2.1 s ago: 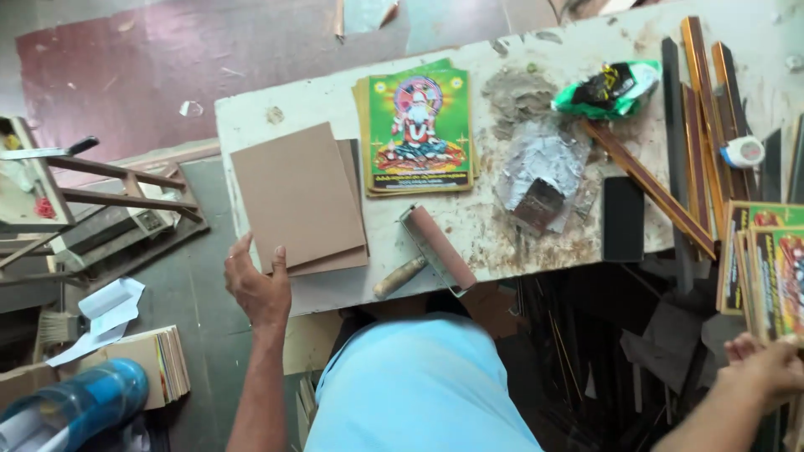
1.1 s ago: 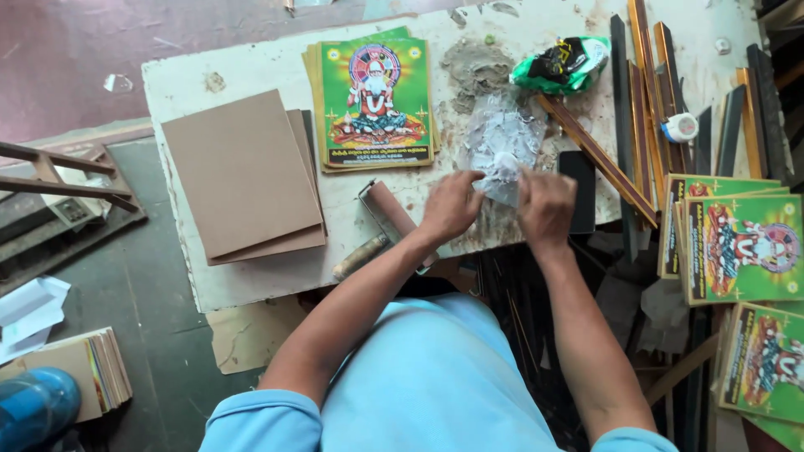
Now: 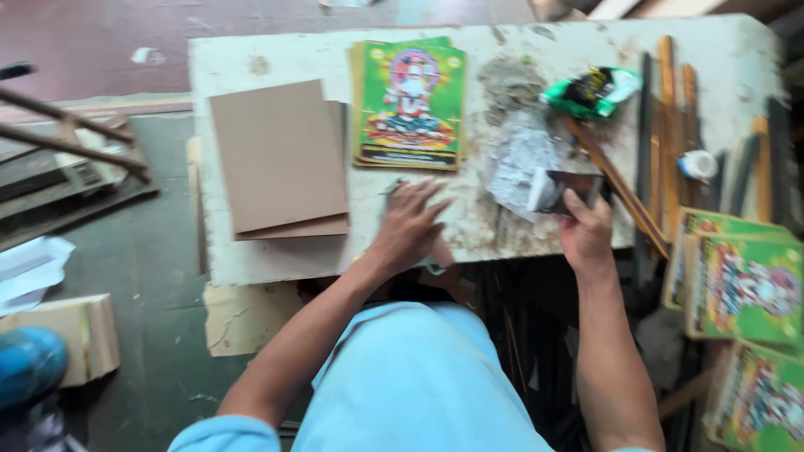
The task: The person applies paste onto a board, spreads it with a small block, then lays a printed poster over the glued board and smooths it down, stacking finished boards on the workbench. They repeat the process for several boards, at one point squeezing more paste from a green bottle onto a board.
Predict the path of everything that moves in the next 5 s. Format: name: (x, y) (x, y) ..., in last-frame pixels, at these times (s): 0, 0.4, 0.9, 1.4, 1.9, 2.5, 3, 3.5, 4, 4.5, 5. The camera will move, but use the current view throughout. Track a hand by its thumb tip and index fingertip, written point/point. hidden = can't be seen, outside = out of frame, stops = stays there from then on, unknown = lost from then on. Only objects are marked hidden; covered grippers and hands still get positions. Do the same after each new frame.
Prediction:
small dark flat paste scraper: (565, 192) (271, 174) (182, 204) (253, 208) (258, 193) (76, 202) (18, 175) (99, 110) (16, 194) (71, 208) (122, 150)
brown rectangular board: (279, 157) (279, 157) (279, 157) (279, 157) (286, 166) (274, 159) (264, 157) (268, 162) (281, 149) (270, 164) (251, 161)
left hand: (441, 227)/(447, 198) (261, 228)/(226, 196) (242, 226)/(213, 196) (257, 227)/(235, 202) (195, 216)/(243, 186) (197, 196)/(242, 175) (185, 198)/(237, 179) (193, 200)/(253, 180) (209, 196)/(263, 184) (181, 201)/(244, 180) (182, 202)/(235, 185)
right hand: (567, 192)/(564, 182) (344, 167)/(341, 154) (315, 197)/(312, 199) (343, 196)/(341, 196) (356, 181)/(365, 196) (225, 197)/(228, 188) (203, 193)/(201, 178) (246, 134)/(247, 128) (233, 205)/(209, 190) (258, 192)/(242, 190) (276, 143)/(267, 132)

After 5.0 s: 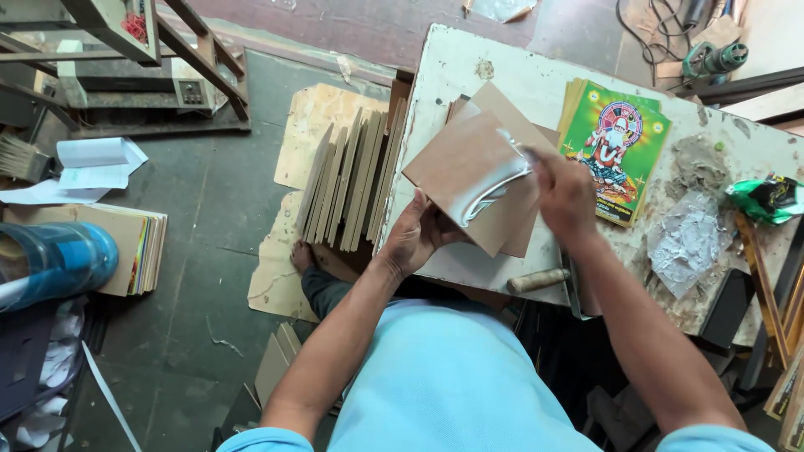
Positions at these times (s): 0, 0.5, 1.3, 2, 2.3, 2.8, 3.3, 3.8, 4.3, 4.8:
small dark flat paste scraper: (533, 159) (507, 180) (535, 178) (516, 186) (522, 194) (587, 135) (584, 216) (462, 223) (489, 135) (437, 187)
brown rectangular board: (482, 168) (484, 167) (484, 162) (489, 164) (485, 162) (486, 175) (496, 191) (483, 183) (478, 182) (487, 180)
left hand: (415, 190)/(458, 185) (428, 191)/(444, 176) (427, 189)/(444, 173) (432, 194)/(447, 179) (431, 192)/(452, 181) (421, 196)/(443, 185) (409, 177)/(462, 172) (428, 199)/(468, 205) (391, 203)/(451, 195) (400, 202)/(460, 193)
right hand: (537, 165)/(530, 151) (523, 195)/(524, 198) (544, 193)/(545, 201) (529, 202)/(516, 182) (536, 225)/(518, 204) (599, 134)/(595, 127) (603, 217)/(593, 208) (483, 221)/(465, 209) (495, 137)/(493, 119) (439, 202)/(432, 185)

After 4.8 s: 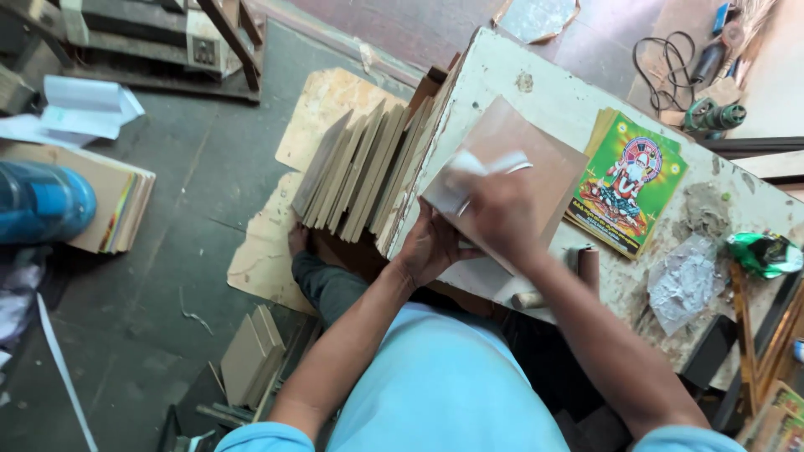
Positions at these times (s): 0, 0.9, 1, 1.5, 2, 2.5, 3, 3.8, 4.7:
small dark flat paste scraper: (460, 183) (489, 191) (511, 154) (483, 191) (466, 248) (522, 242) (511, 258) (583, 253) (442, 196)
brown rectangular board: (505, 185) (499, 177) (501, 178) (501, 173) (486, 169) (493, 170) (492, 169) (501, 174) (503, 181)
left hand: (419, 193)/(477, 193) (413, 194)/(465, 192) (416, 194)/(466, 191) (418, 194)/(467, 195) (415, 196)/(460, 196) (435, 207)/(472, 197) (438, 205)/(467, 194) (444, 199)/(474, 198) (423, 195)/(468, 197)
right hand: (459, 198)/(455, 181) (485, 194)/(486, 176) (498, 181)/(498, 165) (491, 209)/(485, 194) (491, 258)/(476, 229) (524, 251)/(524, 235) (523, 271)/(515, 251) (572, 272)/(572, 250) (453, 208)/(454, 200)

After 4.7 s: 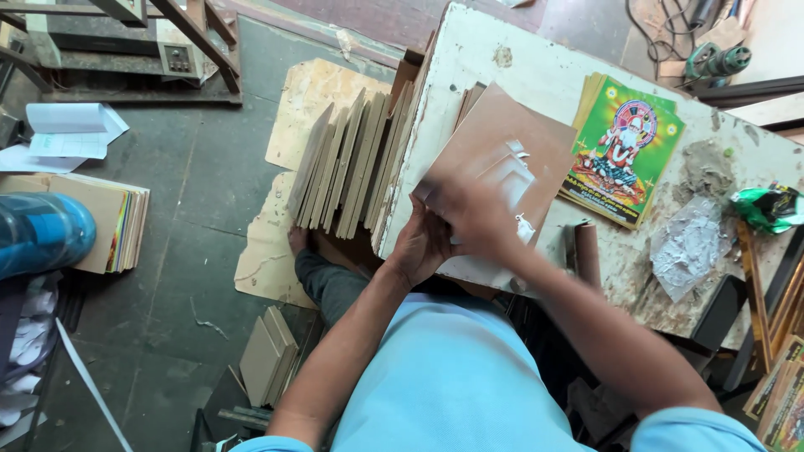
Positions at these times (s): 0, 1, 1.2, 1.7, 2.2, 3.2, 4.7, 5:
small dark flat paste scraper: (432, 192) (554, 143) (450, 200) (465, 203) (497, 195) (562, 140) (698, 269) (679, 262)
brown rectangular board: (495, 169) (491, 171) (486, 166) (489, 165) (493, 165) (485, 166) (508, 153) (508, 159)
left hand: (412, 194)/(461, 188) (418, 197)/(462, 192) (412, 196)/(459, 195) (419, 197)/(465, 196) (428, 203)/(466, 195) (420, 198)/(460, 193) (455, 203)/(462, 201) (458, 220)/(462, 226)
right hand: (445, 203)/(446, 195) (561, 145)/(556, 129) (470, 226)/(458, 201) (490, 223)/(477, 204) (520, 216)/(497, 188) (565, 144)/(565, 137) (703, 278)/(710, 268) (663, 269)/(691, 258)

